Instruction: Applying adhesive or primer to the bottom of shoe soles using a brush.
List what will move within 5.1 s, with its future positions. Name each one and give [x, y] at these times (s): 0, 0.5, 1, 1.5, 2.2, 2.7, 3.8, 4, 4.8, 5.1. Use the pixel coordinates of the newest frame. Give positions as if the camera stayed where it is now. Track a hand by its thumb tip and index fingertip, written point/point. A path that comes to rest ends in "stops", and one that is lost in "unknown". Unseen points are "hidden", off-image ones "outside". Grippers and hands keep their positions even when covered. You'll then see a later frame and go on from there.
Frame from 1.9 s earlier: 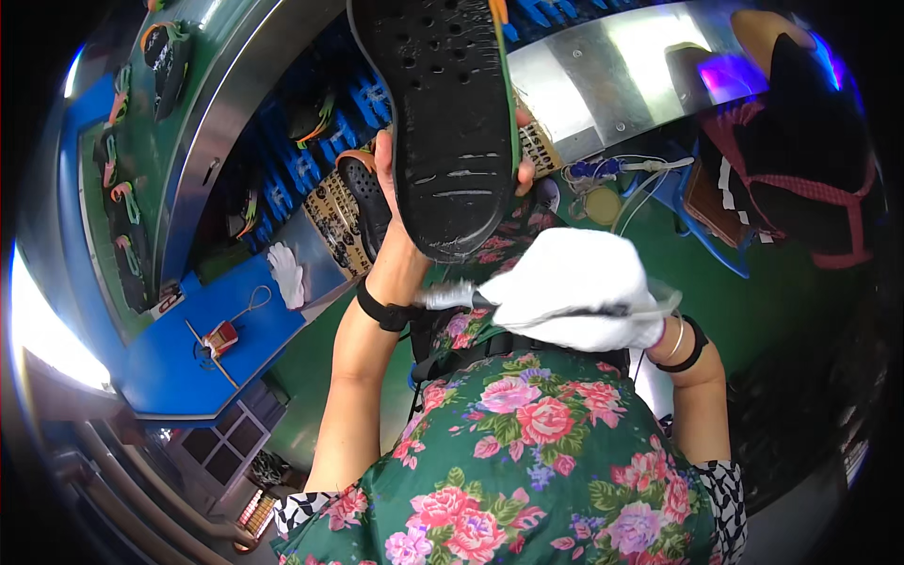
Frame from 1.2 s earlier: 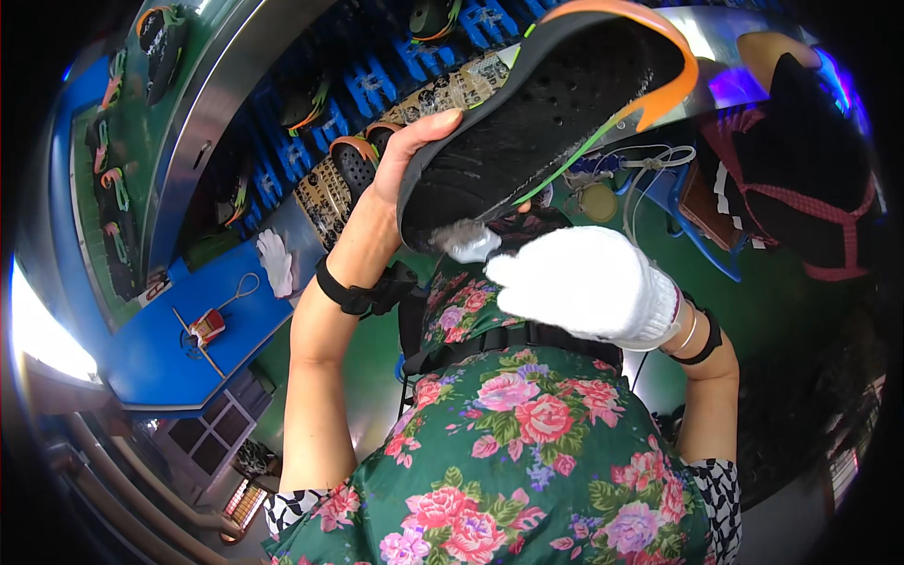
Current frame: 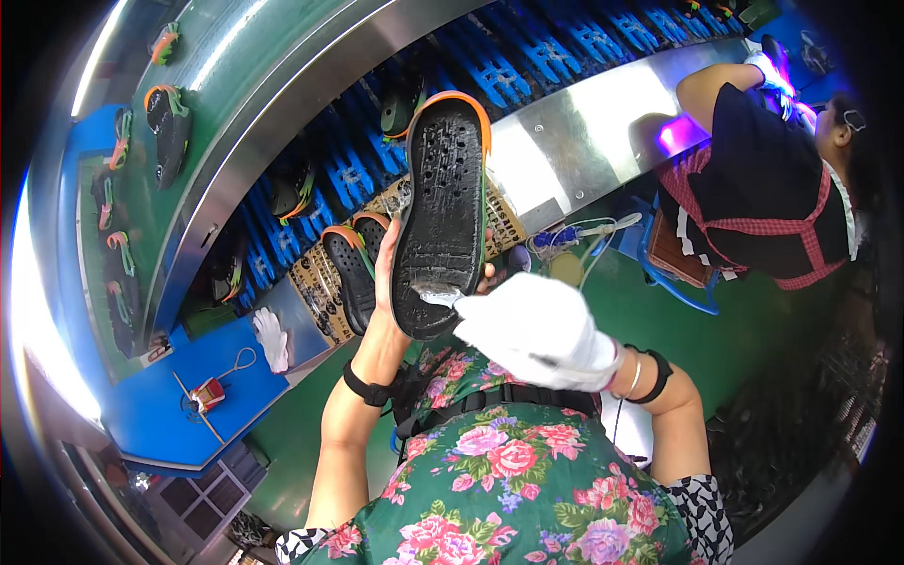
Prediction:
adhesive brush with black handle: [466, 305] [489, 300] [549, 287] [519, 263] [511, 252] [508, 247] [493, 235] [495, 242] [523, 242] [522, 212]
black sole with orange-green trim: [442, 215] [413, 193] [337, 243] [325, 280] [336, 299] [312, 306] [324, 306] stops
black sole with orange-green trim: hidden hidden hidden hidden hidden hidden outside outside [357, 192] [446, 224]
left hand: [388, 215]/[466, 203] [360, 202]/[451, 182] [325, 251]/[359, 256] [292, 305]/[336, 271] [324, 344]/[327, 292] [293, 335]/[323, 296] [282, 187]/[299, 174] outside [343, 203]/[363, 188] [349, 223]/[450, 187]
right hand: [488, 340]/[471, 324] [480, 316]/[476, 303] [574, 287]/[571, 269] [541, 262]/[532, 247] [527, 245]/[518, 231] [524, 239]/[516, 227] [513, 232]/[505, 219] [514, 242]/[508, 227] [548, 252]/[547, 231] [541, 246]/[548, 218]

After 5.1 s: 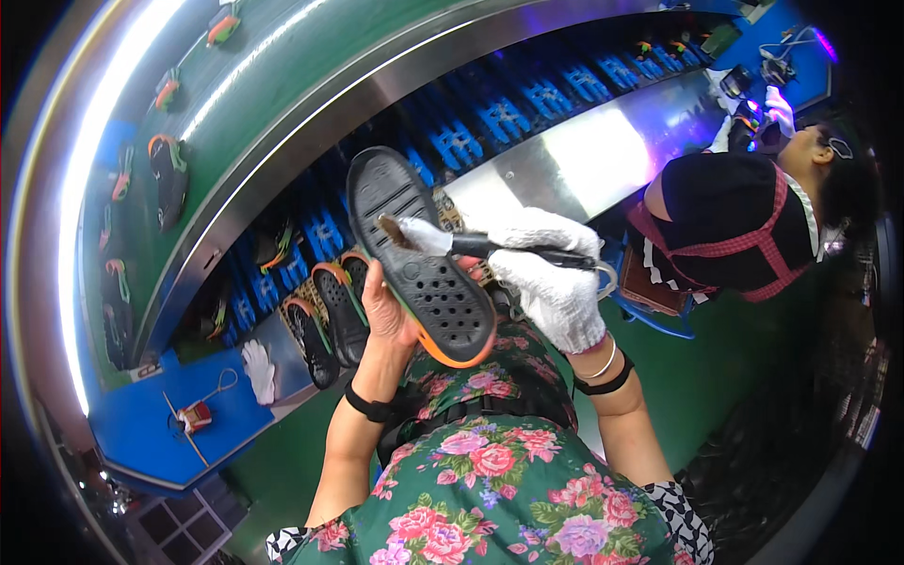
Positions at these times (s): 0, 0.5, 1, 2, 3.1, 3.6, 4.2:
adhesive brush with black handle: [473, 246] [470, 224] [461, 203] [418, 274] [452, 284] [443, 295] [454, 296]
black sole with orange-green trim: [420, 257] [429, 270] [437, 257] [430, 241] [416, 233] [395, 217] [396, 209]
left hand: [343, 260]/[423, 232] [351, 264]/[458, 238] [357, 264]/[430, 219] [389, 282]/[459, 249] [380, 262]/[462, 259] [323, 259]/[434, 221] [339, 252]/[425, 222]
right hand: [489, 271]/[491, 249] [489, 253]/[494, 237] [493, 257]/[484, 237] [454, 332]/[429, 311] [476, 321]/[459, 304] [477, 333]/[460, 313] [482, 331]/[472, 317]

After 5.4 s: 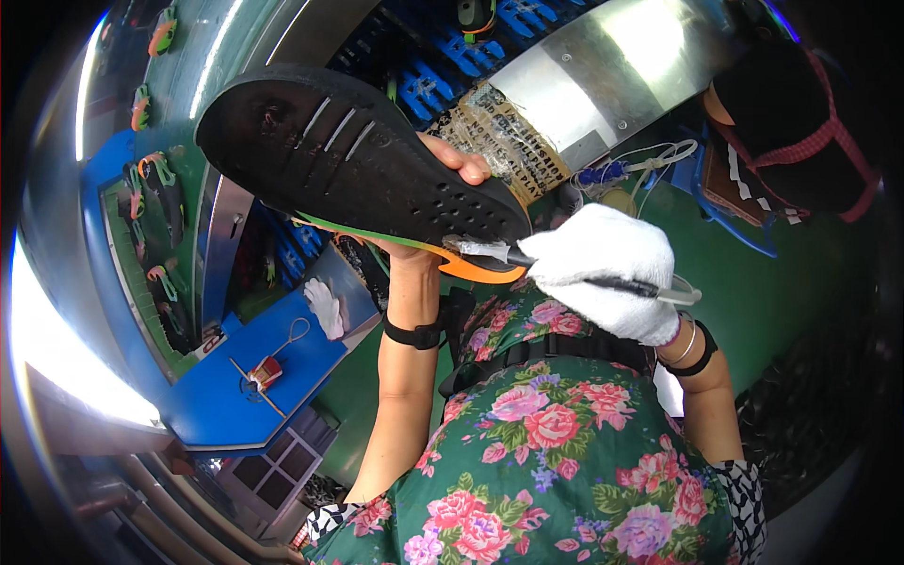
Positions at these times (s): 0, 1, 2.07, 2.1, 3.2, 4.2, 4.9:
adhesive brush with black handle: [523, 260] [545, 262] [549, 264] [550, 266] [565, 264] [550, 256] [542, 267]
black sole with orange-green trim: [370, 169] [383, 147] [405, 143] [404, 142] [408, 150] [463, 127] [551, 155]
left hand: [350, 203]/[438, 159] [344, 201]/[472, 147] [353, 187]/[486, 136] [353, 181]/[485, 136] [358, 214]/[494, 152] [352, 147]/[512, 107] [455, 106]/[556, 124]
right hand: [551, 288]/[542, 269] [575, 293]/[568, 279] [578, 306]/[571, 299] [579, 306]/[575, 299] [590, 295]/[588, 289] [578, 305]/[563, 297] [576, 309]/[554, 300]

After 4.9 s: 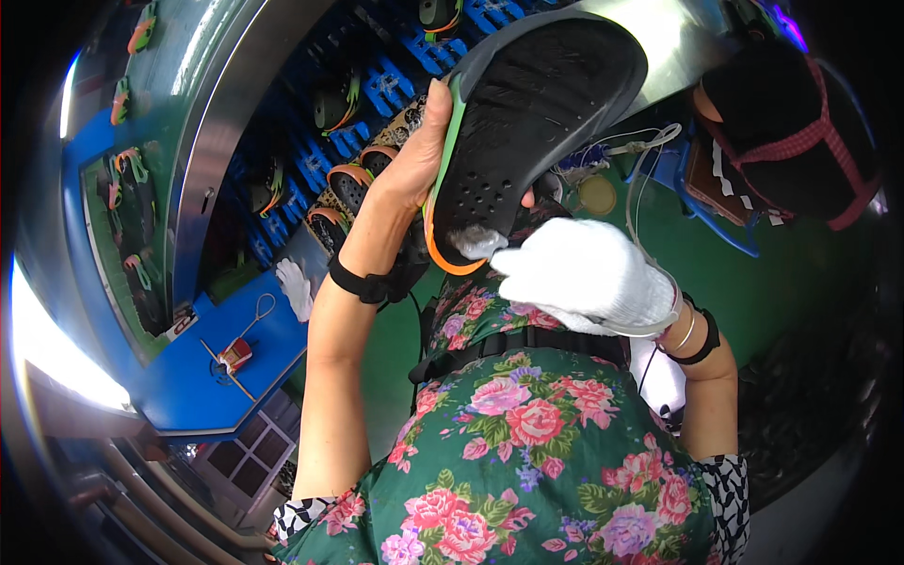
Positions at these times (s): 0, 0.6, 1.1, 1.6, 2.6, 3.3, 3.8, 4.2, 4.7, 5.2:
adhesive brush with black handle: [500, 251] [543, 138] [548, 150] [491, 78] [469, 117] [475, 120] [489, 192] [504, 137] [480, 169] [479, 230]
black sole with orange-green trim: [516, 134] [482, 134] [478, 122] [473, 116] [424, 69] [370, 40] [369, 24] [367, 1] [405, 14] [474, 59]
left hand: [413, 82]/[524, 103] [440, 119]/[506, 116] [391, 145]/[467, 115] [416, 136]/[522, 114] [390, 108]/[493, 66] [349, 88]/[440, 26] [345, 76]/[432, 7] [305, 87]/outside [329, 64]/[460, 14] [392, 67]/[485, 62]
right hand: [536, 296]/[512, 286] [573, 165]/[572, 146] [577, 189]/[573, 168] [551, 167]/[516, 115] [516, 186]/[491, 143] [522, 194]/[499, 160] [534, 219]/[532, 201] [544, 193]/[534, 161] [526, 228]/[496, 208] [531, 279]/[498, 263]

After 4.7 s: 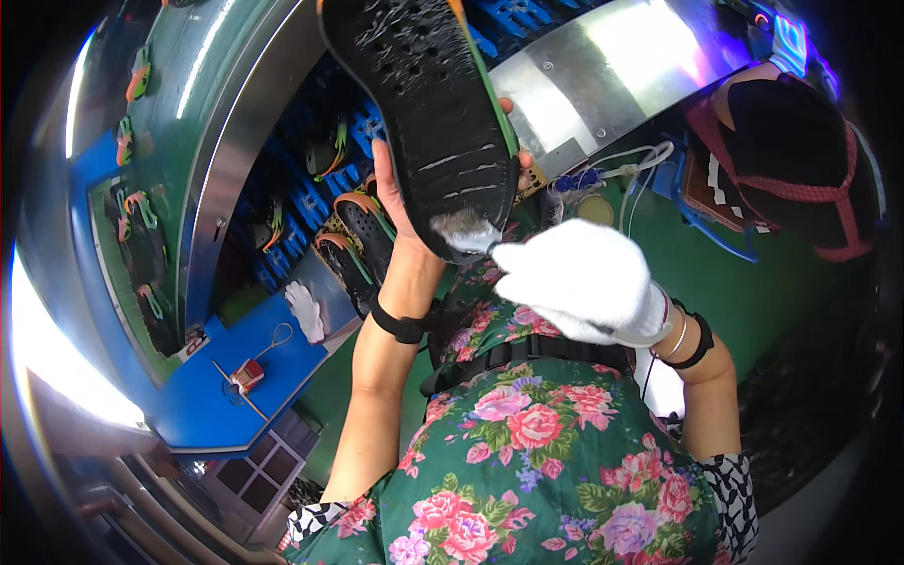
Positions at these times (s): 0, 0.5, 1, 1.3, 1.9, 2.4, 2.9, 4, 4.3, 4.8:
adhesive brush with black handle: [494, 247] [491, 291] [496, 281] [512, 247] [493, 298] [597, 186] [548, 184] [535, 189] [546, 169] [530, 175]
black sole with orange-green trim: [435, 113] [493, 142] [482, 145] [467, 139] [428, 161] [326, 195] [193, 172] [160, 126] stops
black sole with orange-green trim: hidden hidden hidden hidden outside outside outside outside [254, 75] [444, 164]
left hand: [358, 139]/[473, 86] [414, 143]/[493, 127] [398, 154]/[469, 139] [389, 144]/[481, 122] [374, 173]/[462, 148] [310, 216]/[360, 210] [157, 236]/[194, 148] outside [269, 163]/[227, 139] [424, 194]/[445, 155]
right hand: [530, 293]/[508, 285] [532, 329]/[507, 319] [530, 315]/[517, 302] [540, 260]/[534, 251] [525, 311]/[518, 300] [618, 195]/[613, 169] [571, 188]/[561, 170] [551, 192]/[545, 178] [566, 178]/[554, 157] [561, 207]/[563, 177]

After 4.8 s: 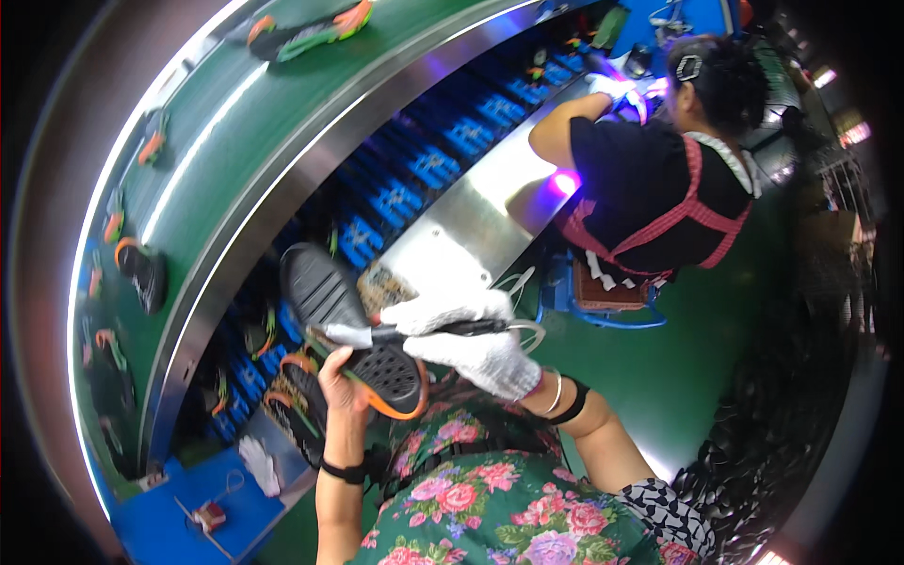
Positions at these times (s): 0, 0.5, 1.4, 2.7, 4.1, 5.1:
adhesive brush with black handle: [388, 335] [373, 312] [359, 325] [392, 354] [422, 368] [443, 358]
black sole with orange-green trim: [350, 332] [376, 340] [364, 317] [354, 308] [369, 294] [376, 278]
left hand: [344, 355]/[357, 323] [321, 351]/[364, 308] [334, 351]/[377, 312] [355, 331]/[403, 314] [333, 329]/[384, 299] [331, 319]/[392, 292]
right hand: [413, 350]/[408, 332] [411, 341]/[392, 326] [394, 365]/[376, 351] [421, 385]/[408, 375] [446, 383]/[438, 369] [463, 369]/[457, 358]

